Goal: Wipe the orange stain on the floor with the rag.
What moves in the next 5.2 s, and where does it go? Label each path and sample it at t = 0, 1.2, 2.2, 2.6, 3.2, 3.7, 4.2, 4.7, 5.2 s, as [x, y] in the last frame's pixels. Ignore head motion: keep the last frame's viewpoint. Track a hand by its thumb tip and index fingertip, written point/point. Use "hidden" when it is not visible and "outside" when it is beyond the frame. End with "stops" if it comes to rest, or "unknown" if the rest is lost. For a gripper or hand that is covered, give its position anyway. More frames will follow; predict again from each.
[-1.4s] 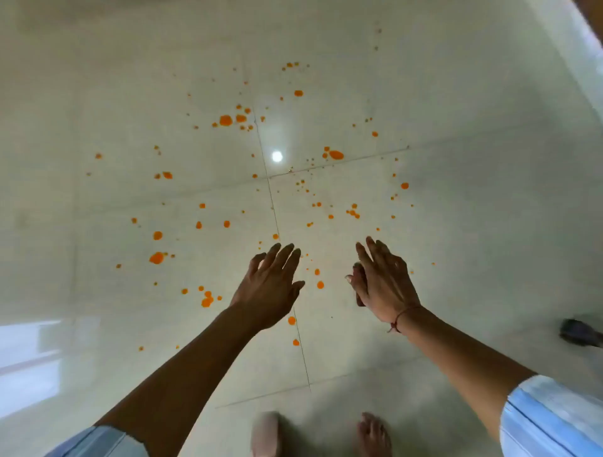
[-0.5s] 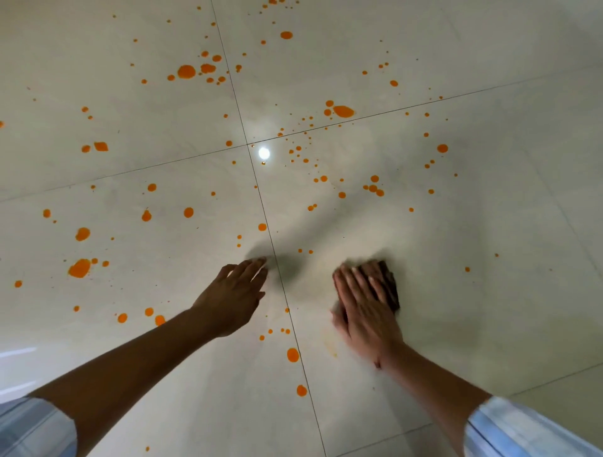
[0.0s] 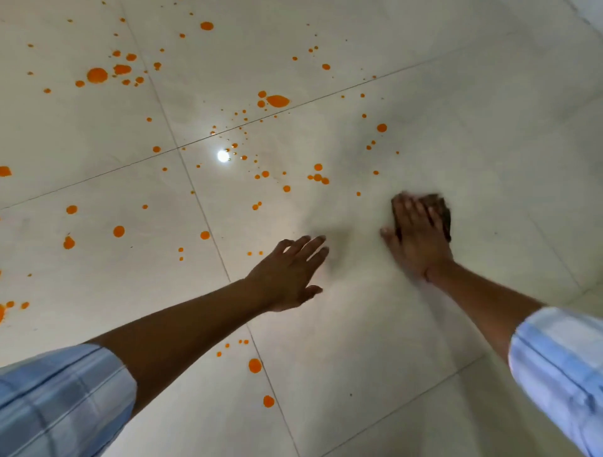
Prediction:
brown folded rag: [423, 218] [395, 243] [290, 361] [272, 358] [174, 353] [152, 378] [115, 380] [28, 412] outside
left hand: [320, 289]/[324, 247] [279, 325]/[276, 275] [194, 423]/[182, 340] [188, 426]/[144, 371] outside outside outside outside outside
right hand: [388, 228]/[401, 206] [355, 250]/[370, 222] [274, 418]/[257, 369] [257, 413]/[240, 369] [148, 404]/[146, 355] [144, 438]/[126, 392] [106, 441]/[91, 392] outside outside

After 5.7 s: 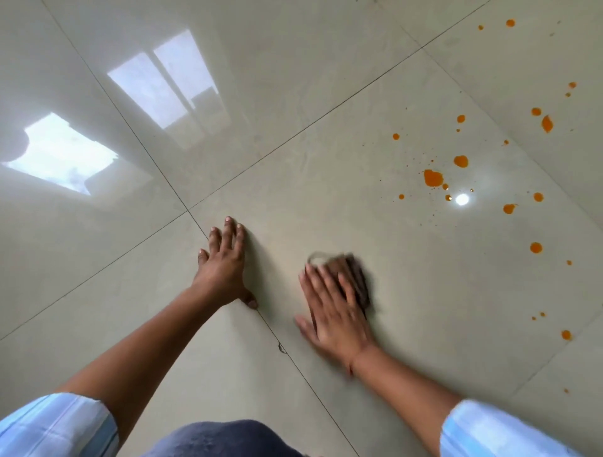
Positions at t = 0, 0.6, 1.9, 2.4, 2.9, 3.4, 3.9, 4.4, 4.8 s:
brown folded rag: [339, 284] [423, 251] [450, 196] [453, 134] [426, 172] [454, 178] [456, 141] [444, 88] [452, 108]
left hand: [258, 308]/[237, 222] [267, 315]/[294, 234] [347, 170]/[381, 100] [348, 168]/[382, 98] [355, 165]/[365, 87] [355, 161]/[366, 83] [354, 167]/[382, 92] [353, 165]/[384, 91] [356, 164]/[385, 80]
right hand: [298, 313]/[308, 273] [379, 257]/[396, 231] [400, 202]/[425, 180] [408, 134]/[435, 117] [385, 192]/[396, 162] [410, 189]/[424, 164] [415, 133]/[439, 121] [404, 90]/[425, 76] [411, 110]/[431, 93]

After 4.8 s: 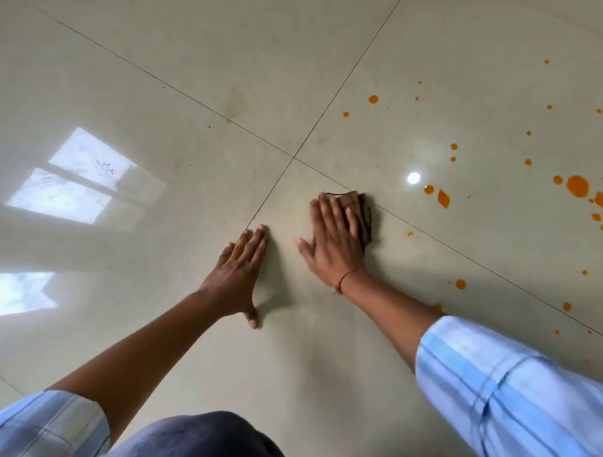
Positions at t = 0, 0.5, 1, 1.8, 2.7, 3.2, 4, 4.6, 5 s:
brown folded rag: [343, 221] [412, 174] [455, 226] [520, 368] [534, 387] [522, 435] outside outside outside
left hand: [263, 328]/[260, 229] [311, 293]/[305, 208] [356, 266]/[367, 183] [432, 327]/[486, 271] [435, 329]/[488, 271] [458, 368]/[511, 299] [497, 392]/[570, 343] [496, 384]/[574, 337] [498, 388]/[563, 325]
right hand: [302, 239]/[318, 207] [373, 189]/[385, 160] [415, 228]/[435, 203] [475, 351]/[505, 332] [482, 368]/[516, 350] [474, 406]/[509, 393] [539, 450]/[574, 429] outside [571, 369]/[590, 343]

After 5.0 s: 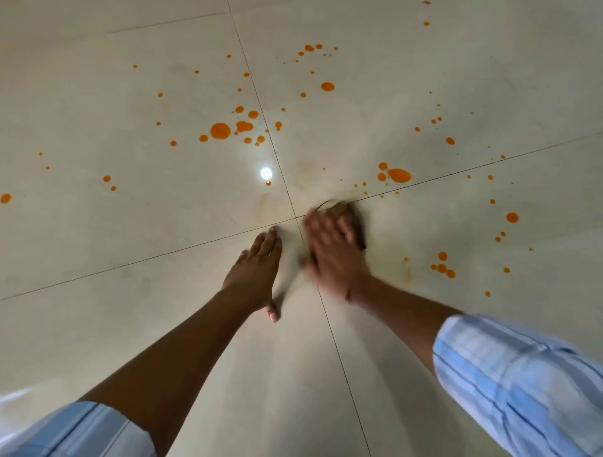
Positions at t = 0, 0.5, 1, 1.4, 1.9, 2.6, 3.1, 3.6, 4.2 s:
brown folded rag: [336, 229] [387, 249] [465, 297] [503, 285] [484, 241] [525, 190] [496, 157] [381, 190] [370, 213]
left hand: [278, 318]/[275, 231] [278, 319]/[276, 232] [365, 347]/[356, 256] [365, 335]/[419, 265] [364, 344]/[421, 265] [392, 286]/[414, 213] [393, 277]/[405, 211] [299, 278]/[291, 206] [276, 280]/[243, 209]
right hand: [305, 255]/[310, 223] [355, 263]/[364, 233] [422, 288]/[442, 266] [463, 271]/[484, 257] [442, 244]/[460, 217] [483, 178]/[508, 166] [453, 153]/[476, 139] [345, 212]/[355, 180] [343, 241]/[341, 209]

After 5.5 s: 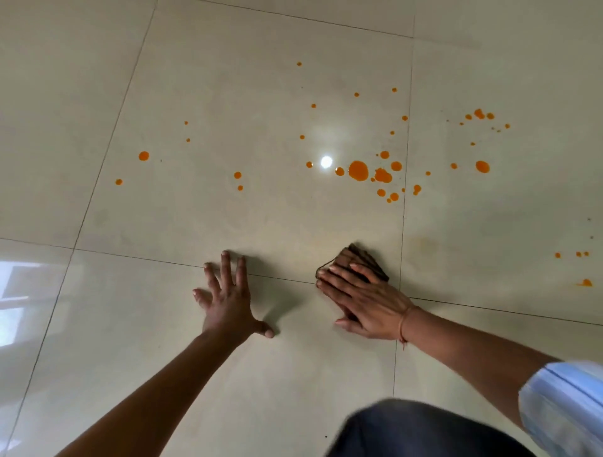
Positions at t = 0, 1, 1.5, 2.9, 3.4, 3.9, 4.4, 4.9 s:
brown folded rag: [353, 272] [246, 170] [205, 143] [196, 142] [278, 48] [302, 95] [317, 151] [342, 104]
left hand: [276, 336]/[237, 257] [264, 326]/[233, 258] [152, 246]/[98, 173] [133, 245]/[79, 181] [233, 157]/[193, 91] [236, 154]/[197, 88] [236, 156]/[204, 86] [283, 157]/[282, 87]
right hand: [334, 318]/[322, 278] [233, 215]/[217, 181] [177, 182]/[176, 145] [176, 177]/[173, 154] [249, 55]/[258, 44] [274, 104]/[284, 84] [288, 175]/[292, 148] [310, 117]/[319, 100]

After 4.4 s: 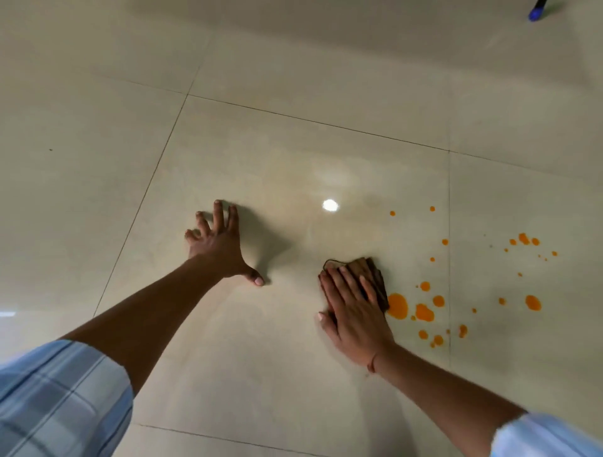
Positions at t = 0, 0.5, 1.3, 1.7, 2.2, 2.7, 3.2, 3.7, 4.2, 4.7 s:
brown folded rag: [355, 286] [385, 233] [441, 264] [465, 294] [471, 343] [460, 329] [433, 257] [338, 213] [341, 229] [433, 190]
left hand: [263, 289]/[233, 203] [317, 295]/[319, 209] [343, 291]/[336, 203] [340, 290]/[379, 219] [366, 314]/[400, 238] [365, 301]/[352, 230] [328, 274]/[323, 230] [220, 291]/[206, 249] [219, 284]/[202, 250] [352, 238]/[335, 207]
right hand: [322, 314]/[325, 276] [349, 246]/[357, 220] [402, 268]/[416, 243] [422, 292]/[445, 267] [423, 338]/[451, 310] [414, 343]/[430, 307] [394, 265]/[407, 240] [296, 225]/[315, 198] [307, 246]/[317, 216] [401, 188]/[410, 172]

